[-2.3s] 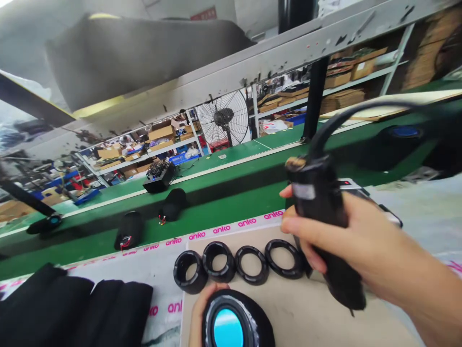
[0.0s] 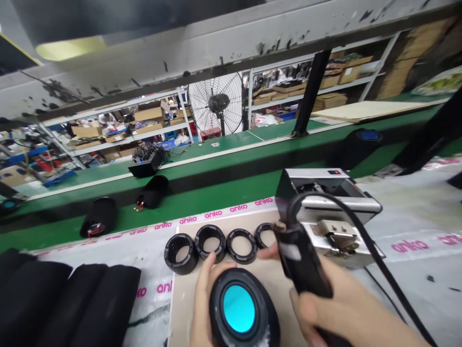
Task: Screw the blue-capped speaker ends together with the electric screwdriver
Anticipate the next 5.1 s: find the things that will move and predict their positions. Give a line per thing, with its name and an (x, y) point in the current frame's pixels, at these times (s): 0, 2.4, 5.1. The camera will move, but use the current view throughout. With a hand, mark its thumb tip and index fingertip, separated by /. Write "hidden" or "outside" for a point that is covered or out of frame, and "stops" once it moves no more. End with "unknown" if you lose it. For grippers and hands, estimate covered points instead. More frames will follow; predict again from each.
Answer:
black electric screwdriver: (306, 275) (279, 284) hidden
black speaker with blue cap: (243, 310) (252, 320) (293, 309)
black plastic end ring: (242, 245) (256, 311) (272, 308)
left hand: (214, 275)/(215, 251) outside/(224, 244) (272, 255)/(284, 271)
right hand: (266, 273)/(263, 247) outside/(236, 275) unknown

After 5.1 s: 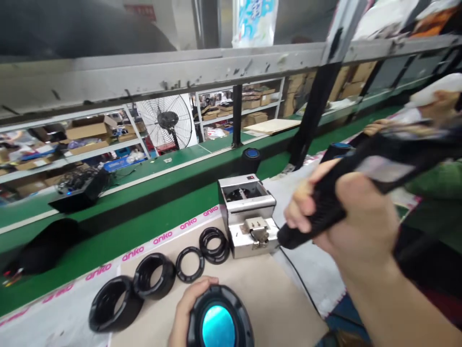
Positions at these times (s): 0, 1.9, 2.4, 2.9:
black electric screwdriver: (346, 188) hidden (218, 172) (306, 157)
black speaker with blue cap: (219, 323) hidden (241, 316) (241, 314)
black plastic end ring: (219, 325) hidden (241, 314) (241, 312)

